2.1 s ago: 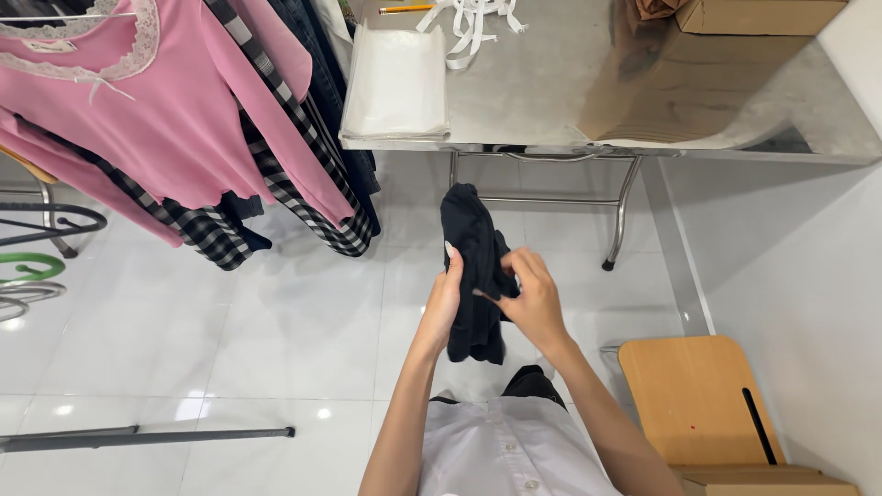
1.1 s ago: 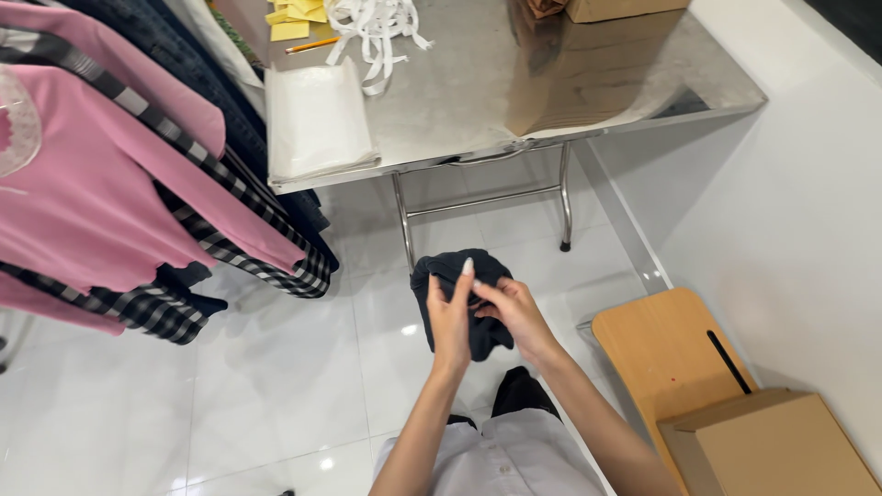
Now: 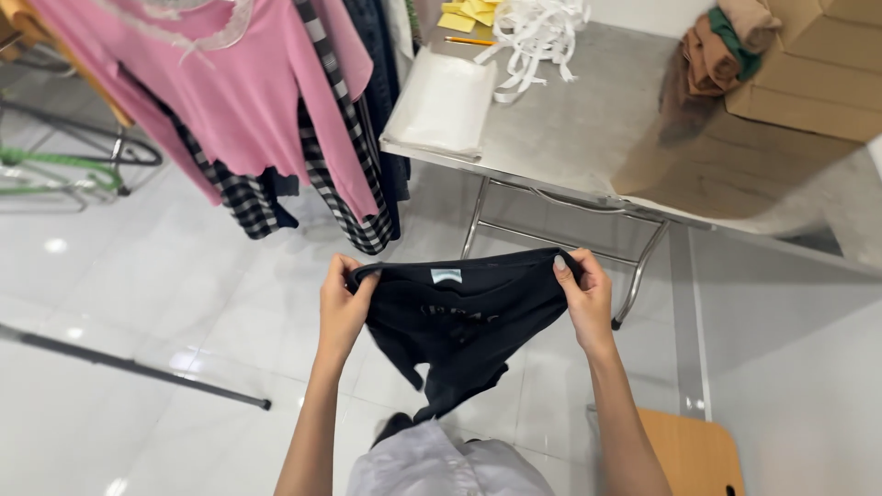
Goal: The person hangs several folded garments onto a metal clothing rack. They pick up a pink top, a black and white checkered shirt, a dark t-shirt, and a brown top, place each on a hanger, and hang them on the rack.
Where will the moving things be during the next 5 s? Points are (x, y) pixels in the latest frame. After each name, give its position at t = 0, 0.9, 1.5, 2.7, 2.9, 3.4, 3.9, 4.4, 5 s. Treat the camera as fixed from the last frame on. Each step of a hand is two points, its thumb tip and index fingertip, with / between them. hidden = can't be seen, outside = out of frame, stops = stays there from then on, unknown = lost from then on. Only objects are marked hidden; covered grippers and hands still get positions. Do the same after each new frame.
black graphic t-shirt: (462, 320) (202, 322) (144, 287) (131, 286) (129, 286) (150, 271) (263, 300) (394, 342) (494, 365)
silver wire hanger: hidden hidden outside outside outside outside (208, 163) (386, 142) (576, 272)
left hand: (374, 272)/(360, 276) (126, 245)/(134, 259) (125, 205)/(139, 216) (82, 180)/(132, 195) (79, 186)/(143, 203) (84, 199)/(143, 214) (213, 213)/(252, 198) (412, 230)/(401, 259) (508, 317)/(482, 323)
right hand: (557, 257)/(555, 266) (270, 203)/(264, 199) (136, 186)/(140, 171) (160, 175)/(164, 211) (155, 149)/(162, 193) (226, 137)/(228, 172) (394, 223)/(382, 250) (453, 287)/(443, 309) (593, 300)/(556, 299)

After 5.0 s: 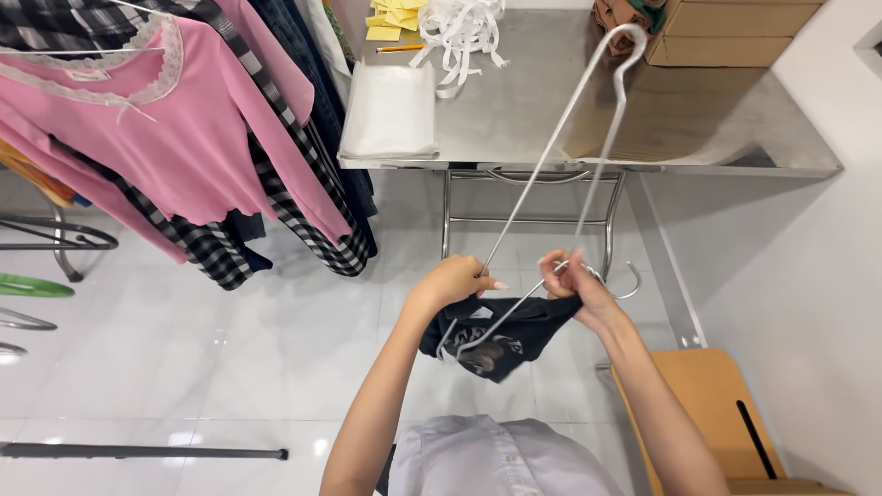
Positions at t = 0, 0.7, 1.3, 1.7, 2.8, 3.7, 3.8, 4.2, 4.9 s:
black graphic t-shirt: (499, 335) (490, 348) (488, 319) (489, 337) (491, 343) (489, 330) (474, 323) (430, 329) (288, 261)
silver wire hanger: (551, 227) (636, 199) (627, 202) (539, 265) (545, 287) (507, 274) (482, 261) (431, 256) (263, 179)
left hand: (501, 286)/(477, 299) (436, 280)/(425, 292) (452, 272)/(446, 285) (443, 275)/(445, 285) (384, 294)/(375, 278) (438, 272)/(431, 270) (418, 266)/(412, 265) (362, 263)/(358, 265) (209, 175)/(209, 181)
right hand: (573, 249)/(540, 258) (654, 228)/(627, 239) (636, 221)/(603, 249) (551, 259)/(561, 292) (553, 263)/(583, 282) (526, 268)/(523, 260) (542, 266)/(533, 250) (538, 246)/(534, 242) (386, 169)/(395, 178)

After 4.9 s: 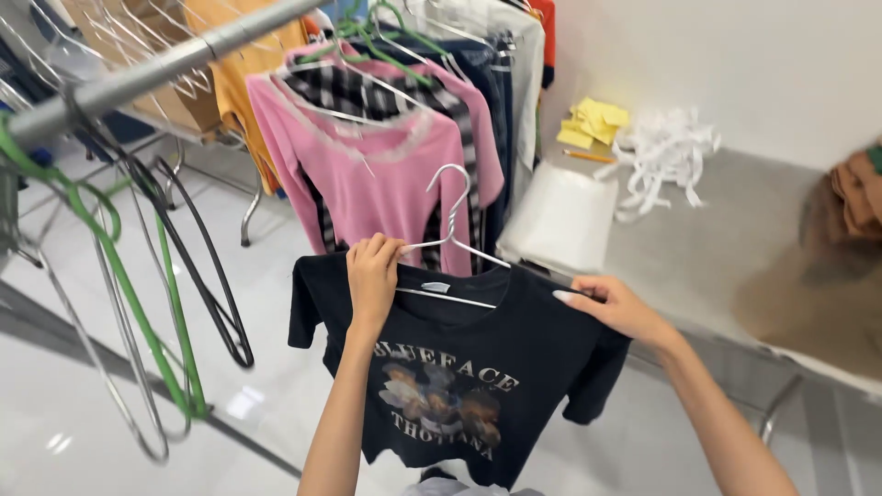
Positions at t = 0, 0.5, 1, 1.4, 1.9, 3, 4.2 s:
black graphic t-shirt: (448, 369) (366, 212) (348, 192) (351, 189) (478, 264) stops
silver wire hanger: (446, 266) (363, 112) (324, 89) (324, 90) hidden hidden hidden
left hand: (406, 247)/(403, 252) (350, 155)/(347, 150) (353, 148)/(358, 152) (403, 153)/(405, 156) (614, 209)/(621, 215) (852, 172)/(860, 188) outside
right hand: (564, 299)/(570, 311) (468, 152)/(470, 168) (423, 137)/(425, 148) (433, 126)/(427, 125) (742, 237)/(731, 236) outside outside

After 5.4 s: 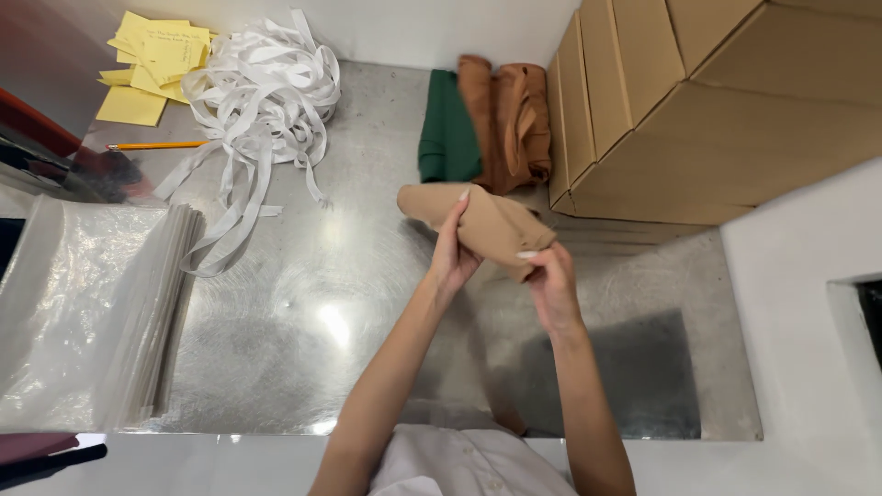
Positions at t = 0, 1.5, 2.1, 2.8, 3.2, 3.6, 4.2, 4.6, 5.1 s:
tan patterned top: (478, 225) outside outside outside outside outside outside outside outside
left hand: (467, 194)/(482, 205) outside outside outside outside outside outside outside outside
right hand: (527, 250)/(531, 251) outside outside outside outside outside outside outside outside

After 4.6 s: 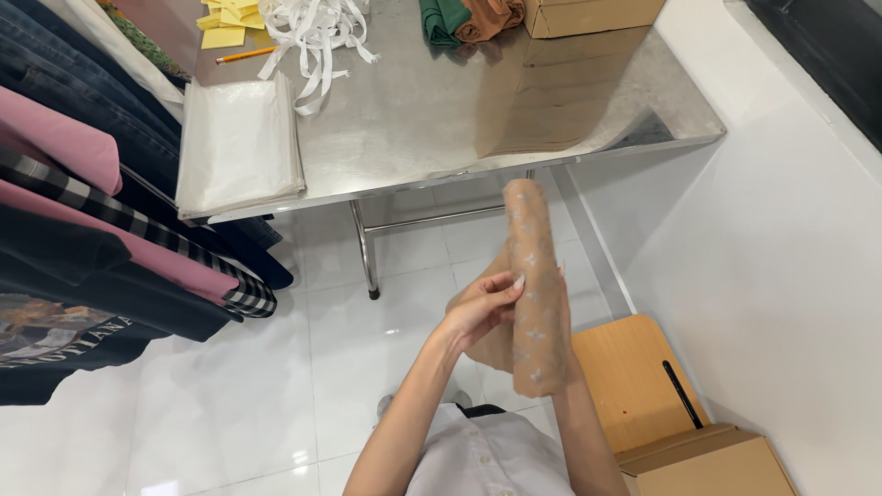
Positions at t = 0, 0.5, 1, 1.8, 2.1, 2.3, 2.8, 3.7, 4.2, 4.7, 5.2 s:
tan patterned top: (531, 293) (524, 283) (529, 291) (516, 277) (500, 275) (492, 274) (451, 284) (165, 432) outside outside outside
left hand: (533, 281)/(537, 275) (513, 235)/(502, 245) (529, 262)/(509, 249) (500, 245)/(492, 239) (493, 249)/(486, 238) (477, 248)/(464, 240) (442, 258)/(440, 265) (134, 398)/(136, 412) outside outside outside
right hand: (567, 262)/(523, 255) (578, 260)/(527, 257) (608, 233)/(546, 221) (554, 249)/(561, 237) (497, 256)/(510, 237) (527, 254)/(521, 269) (452, 272)/(446, 289) (184, 409)/(186, 428) (137, 350)/(135, 373) outside outside

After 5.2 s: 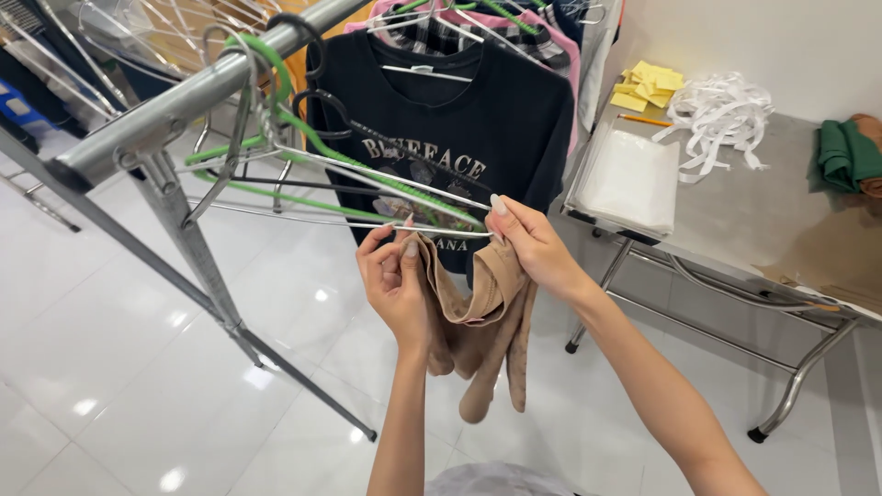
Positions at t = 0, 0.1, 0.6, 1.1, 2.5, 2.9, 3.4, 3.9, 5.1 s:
tan patterned top: (475, 314) (479, 299) (559, 317) (669, 346) (789, 385) (801, 374) (803, 373) (863, 381) (857, 392)
silver wire hanger: (324, 186) (329, 177) (473, 207) (586, 252) outside outside (880, 352) outside outside
left hand: (411, 246)/(405, 256) (418, 235)/(413, 243) (490, 241)/(486, 249) (613, 263)/(609, 266) (822, 332)/(806, 332) (819, 315)/(801, 319) (823, 302)/(814, 305) (823, 320)/(816, 324) (795, 319)/(807, 318)
right hand: (496, 203)/(498, 245) (508, 194)/(508, 234) (664, 242)/(669, 278) (734, 302)/(755, 335) outside outside (878, 347)/(869, 370) outside outside

